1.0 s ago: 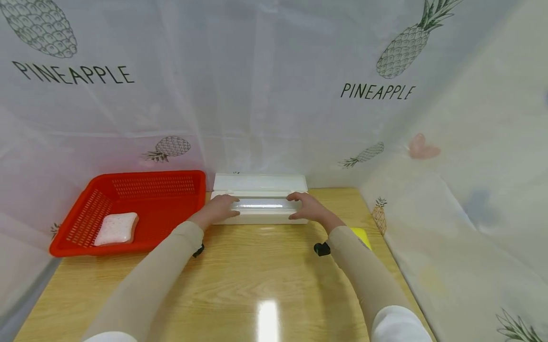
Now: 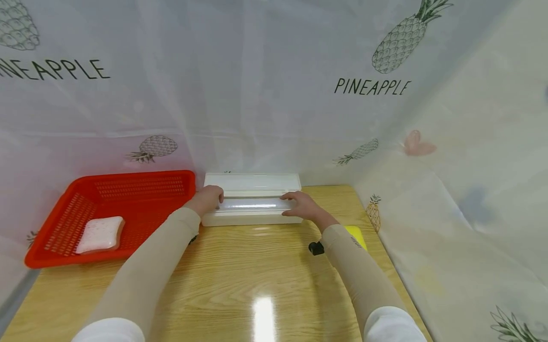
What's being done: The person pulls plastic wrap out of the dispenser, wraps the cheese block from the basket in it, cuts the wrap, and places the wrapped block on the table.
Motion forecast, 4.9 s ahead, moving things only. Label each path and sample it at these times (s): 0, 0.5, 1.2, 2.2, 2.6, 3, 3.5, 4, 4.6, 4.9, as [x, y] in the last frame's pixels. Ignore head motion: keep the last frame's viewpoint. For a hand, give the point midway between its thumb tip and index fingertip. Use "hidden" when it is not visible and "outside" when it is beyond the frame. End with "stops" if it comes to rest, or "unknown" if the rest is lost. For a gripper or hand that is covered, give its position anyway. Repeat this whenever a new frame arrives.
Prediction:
clear plastic wrap sheet: [253, 203] [253, 203] [253, 203] [251, 202] [251, 199] [252, 201] [252, 200] [252, 199] [254, 190] [255, 183]
left hand: [218, 206] [214, 206] [225, 208] [226, 201] [217, 200] [218, 200] [216, 197] [215, 194] [210, 185] [210, 171]
right hand: [282, 208] [282, 208] [282, 209] [268, 205] [273, 201] [280, 203] [291, 199] [289, 200] [297, 185] [301, 169]

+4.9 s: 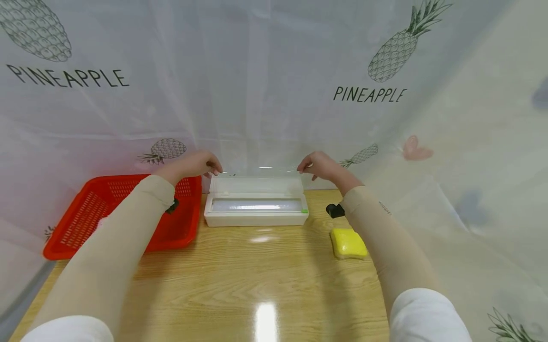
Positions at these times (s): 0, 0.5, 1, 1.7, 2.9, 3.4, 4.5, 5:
clear plastic wrap sheet: [259, 184] [261, 168] [262, 165] [262, 187] [254, 212] [256, 209] [262, 209] [258, 253]
left hand: [216, 172] [212, 136] [212, 139] [192, 183] [186, 204] [182, 215] [186, 219] [185, 306]
right hand: [302, 172] [314, 139] [325, 138] [341, 175] [302, 243] [334, 218] [355, 210] [335, 278]

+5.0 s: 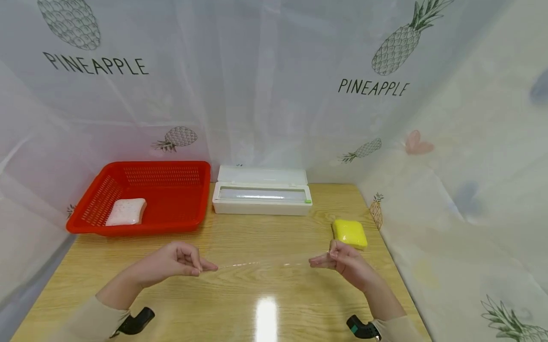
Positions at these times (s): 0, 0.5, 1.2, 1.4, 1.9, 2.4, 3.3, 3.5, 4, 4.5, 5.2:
white cheese block: [126, 212] [126, 212] [126, 212] [126, 212] [126, 212] [126, 212] [126, 208] [125, 207] [131, 205] [137, 181] [190, 207]
clear plastic wrap sheet: [263, 235] [262, 247] [261, 251] stops
left hand: [195, 276] [207, 300] [213, 305] [213, 305] [199, 289] [175, 220] [135, 216] [129, 221] [132, 217] [137, 194] [186, 230]
right hand: [335, 261] [319, 279] [310, 281] [311, 283] [309, 289] [283, 244] [249, 256] [248, 260] [244, 261] [259, 251] [286, 252]

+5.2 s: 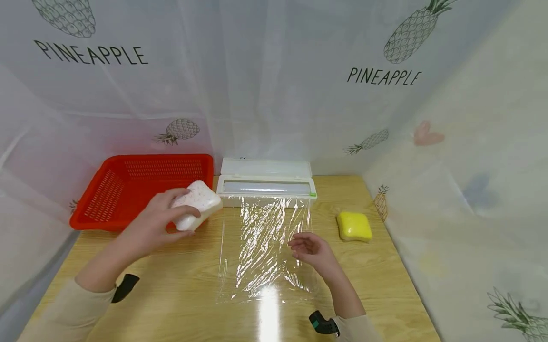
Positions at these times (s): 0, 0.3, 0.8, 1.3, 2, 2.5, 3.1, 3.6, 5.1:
white cheese block: [196, 205] [236, 229] [268, 242] [270, 247] [270, 257] stops
left hand: [192, 227] [232, 253] [259, 254] [255, 256] [255, 266] [255, 269] [254, 272] [237, 295] [216, 312]
right hand: [293, 248] [283, 241] [281, 242] [284, 254] [280, 264] [278, 267] [282, 268] [304, 284] [318, 301]

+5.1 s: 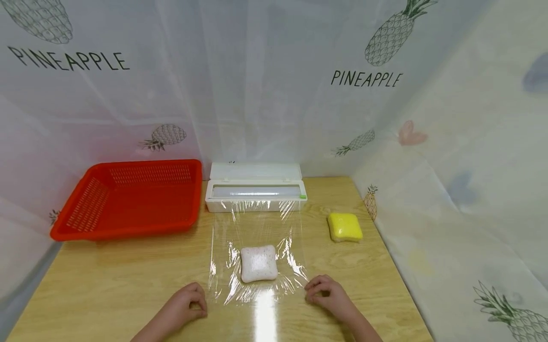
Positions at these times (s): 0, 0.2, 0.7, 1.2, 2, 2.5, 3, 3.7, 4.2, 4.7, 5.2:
clear plastic wrap sheet: [257, 253] [257, 252] [257, 244] stops
left hand: [206, 319] [206, 316] [206, 291] [209, 272] [205, 266] [206, 265] [208, 266] [215, 265] [217, 263] [215, 264] [214, 258]
right hand: [309, 303] [311, 298] [311, 277] [310, 266] [309, 265] [310, 265] [310, 262] [304, 259] stops

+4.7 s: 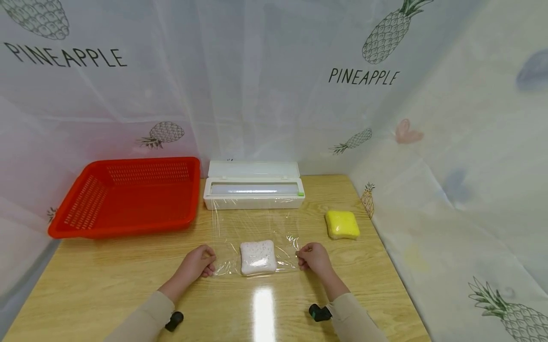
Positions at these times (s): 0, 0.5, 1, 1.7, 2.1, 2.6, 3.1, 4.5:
left hand: [213, 262] [212, 256] [221, 262] [214, 261] [229, 262] [224, 263] [228, 267] [256, 275]
right hand: [300, 258] [303, 257] [303, 257] [302, 258] [300, 258] [300, 258] [294, 261] [260, 274]

